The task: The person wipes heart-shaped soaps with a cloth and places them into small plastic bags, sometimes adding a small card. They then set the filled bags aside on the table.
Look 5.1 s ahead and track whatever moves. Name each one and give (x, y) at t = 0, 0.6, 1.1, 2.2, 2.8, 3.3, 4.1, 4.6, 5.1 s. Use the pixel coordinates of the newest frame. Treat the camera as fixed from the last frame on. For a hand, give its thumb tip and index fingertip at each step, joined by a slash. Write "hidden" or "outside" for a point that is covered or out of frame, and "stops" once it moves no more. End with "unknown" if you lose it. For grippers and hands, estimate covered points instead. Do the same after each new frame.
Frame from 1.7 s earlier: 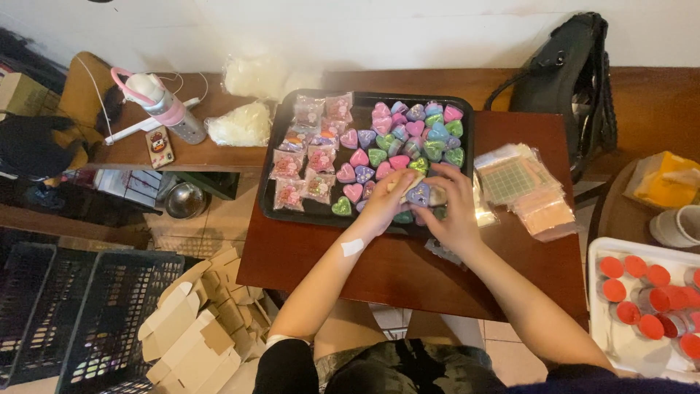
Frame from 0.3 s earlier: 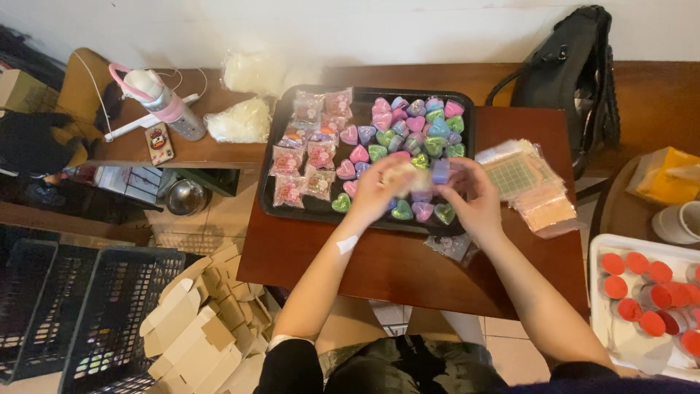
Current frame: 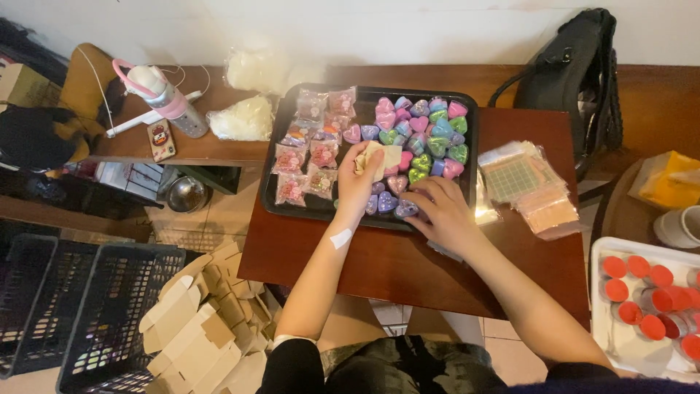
beige wiping cloth: (377, 160) (383, 162) (408, 169) (419, 188) (397, 192) (391, 168) (380, 162) (383, 163) (394, 165)
green glittery heart soap: (446, 213) (446, 213) (440, 184) (438, 187) (423, 189) (423, 183) stops
pink and blue heart soap: hidden (440, 186) hidden hidden hidden hidden (441, 186) (445, 190) (455, 169)
left hand: (377, 153)/(375, 145) (384, 157)/(382, 147) (394, 163)/(397, 152) (425, 198)/(428, 182) (413, 183)/(415, 176) (392, 159)/(392, 156) (378, 152)/(379, 148) (381, 155)/(381, 151) (385, 159)/(390, 152)
right hand: (410, 220)/(404, 195) (445, 225)/(463, 206) (437, 199)/(451, 175) (430, 200)/(439, 174) (425, 205)/(420, 179) (431, 201)/(428, 167) (440, 200)/(445, 175) (440, 205)/(444, 180) (448, 185)/(461, 157)

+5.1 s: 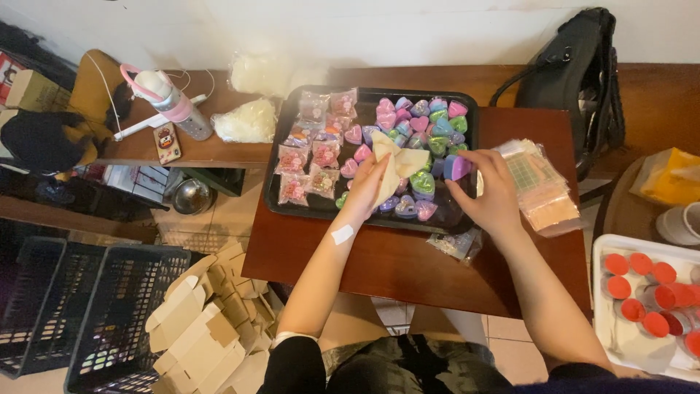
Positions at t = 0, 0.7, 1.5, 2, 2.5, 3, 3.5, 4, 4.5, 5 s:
beige wiping cloth: (396, 164) (409, 203) (405, 208) (406, 205) (382, 171) (384, 174) (378, 172) (393, 220) (395, 232) (396, 244)
pink and blue heart soap: (456, 167) (428, 188) (430, 191) (430, 188) (421, 196) (404, 204) stops
left hand: (387, 158)/(392, 151) (424, 196)/(430, 177) (423, 206)/(429, 182) (423, 198)/(428, 180) (385, 164)/(386, 141) (386, 157)/(385, 140) (375, 154)/(379, 144) (391, 230)/(396, 205) (410, 262)/(402, 231) (411, 268)/(402, 239)
right hand: (449, 184)/(462, 155) (427, 206)/(430, 177) (422, 212)/(429, 177) (428, 203)/(429, 172) (421, 212)/(420, 184) (410, 218)/(410, 184) (439, 190)/(446, 184) (429, 199)/(429, 188) (415, 230)/(428, 228) (425, 215)/(438, 222)

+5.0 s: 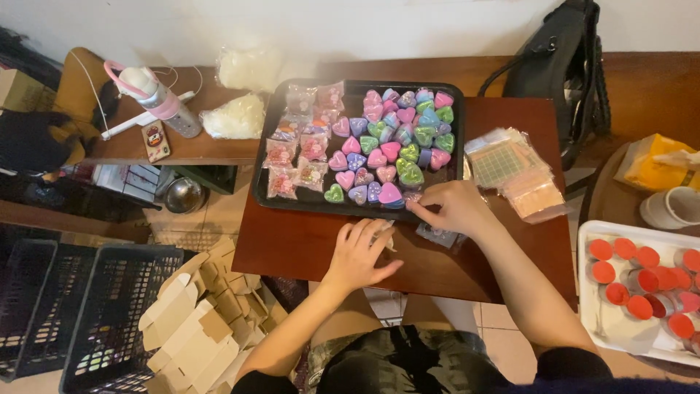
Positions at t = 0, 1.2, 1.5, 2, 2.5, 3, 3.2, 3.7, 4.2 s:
green glittery heart soap: (410, 174) (410, 174) (410, 174) (410, 174) (410, 174) (410, 174) (410, 174) (410, 174) (417, 152)
clear printed plastic bag: hidden (488, 160) (488, 161) (447, 140) (406, 106) (376, 130) (383, 134) (375, 154) (368, 153)
left hand: (398, 258)/(389, 229) (478, 188)/(478, 186) (479, 163)/(465, 169) (437, 135)/(435, 139) (383, 109)/(385, 108) (360, 139)/(363, 137) (361, 145)/(364, 139) (383, 159)/(384, 148) (373, 151)/(375, 144)
right hand: (411, 205)/(424, 211) (511, 142)/(521, 122) (529, 140)/(529, 129) (472, 161)/(474, 149) (468, 162)/(475, 154) (404, 144)/(406, 136) (412, 143)/(415, 138) (403, 163)/(401, 150) (412, 165)/(414, 140)

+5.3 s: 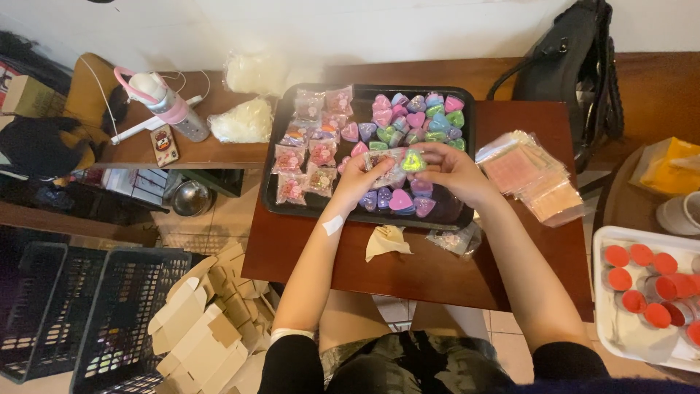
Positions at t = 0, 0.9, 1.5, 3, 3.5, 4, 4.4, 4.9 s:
green glittery heart soap: (413, 162) (406, 163) (404, 165) (395, 172) (399, 173) stops
clear printed plastic bag: (385, 166) (389, 166) (390, 167) (394, 171) (399, 171) stops
left hand: (389, 164)/(392, 160) (389, 164)/(393, 161) (391, 166)/(396, 157) (392, 173)/(391, 156) (389, 165)/(395, 156) (391, 163)/(378, 138) (386, 161)/(394, 148) (392, 172)/(395, 159)
right hand: (419, 175)/(410, 148) (424, 161)/(417, 156) (418, 169)/(408, 153) (415, 169)/(411, 162) (409, 167)/(411, 161) (412, 164)/(421, 162) (412, 172)/(409, 154) (411, 174)/(411, 161)

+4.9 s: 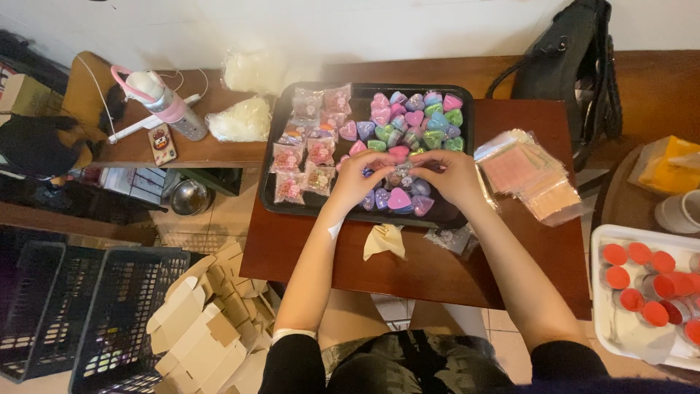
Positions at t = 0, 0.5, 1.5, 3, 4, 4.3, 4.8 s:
green glittery heart soap: (399, 176) (399, 177) (299, 145) stops
pink and blue heart soap: (399, 199) (399, 199) (399, 199) (399, 170) (403, 165) stops
clear printed plastic bag: (399, 174) (399, 176) (299, 145) stops
small pink plastic bag: (507, 167) (507, 167) (507, 167) hidden (508, 152) (506, 156) (503, 150)
stack of small plastic bags: (527, 175) (527, 175) (527, 175) (544, 180) (533, 170) stops
left hand: (393, 170)/(395, 157) (393, 171)/(394, 163) (293, 136)/(291, 136) (394, 176)/(400, 160) (397, 180)/(396, 153) (397, 179)/(395, 153) (394, 171)/(398, 152)
right hand: (411, 172)/(412, 159) (414, 173)/(414, 167) (404, 209)/(398, 176) (483, 146)/(493, 127) (528, 139)/(535, 141) (522, 137)/(535, 137) (513, 130)/(523, 133)

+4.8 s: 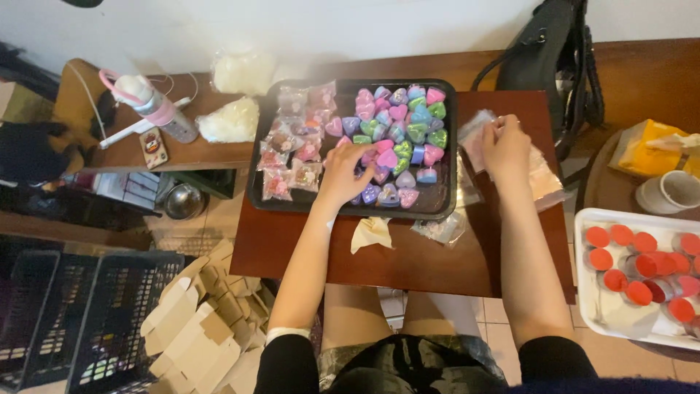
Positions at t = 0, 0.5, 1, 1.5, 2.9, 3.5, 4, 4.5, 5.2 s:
blue-purple heart soap: (387, 196) (387, 196) (387, 196) (387, 196) (387, 196) (385, 205) (392, 179) (393, 162) (394, 163)
small pink plastic bag: (477, 142) (474, 142) (474, 140) (448, 124) (387, 158) (360, 152) (358, 151) (368, 157) (370, 160)
left hand: (372, 164)/(375, 147) (453, 175)/(453, 162) (469, 160)/(475, 137) (431, 134)/(443, 127) (382, 161)/(383, 142) (371, 154)/(372, 145) (370, 152)/(372, 147) (380, 159)/(384, 153) (381, 161)/(392, 156)
right hand: (487, 124)/(496, 126) (495, 114)/(466, 132) (496, 115)/(468, 127) (476, 139)/(473, 132) (417, 158)/(414, 149) (389, 198)/(397, 178) (388, 188)/(394, 167) (393, 175)/(399, 160) (393, 176)/(404, 161)

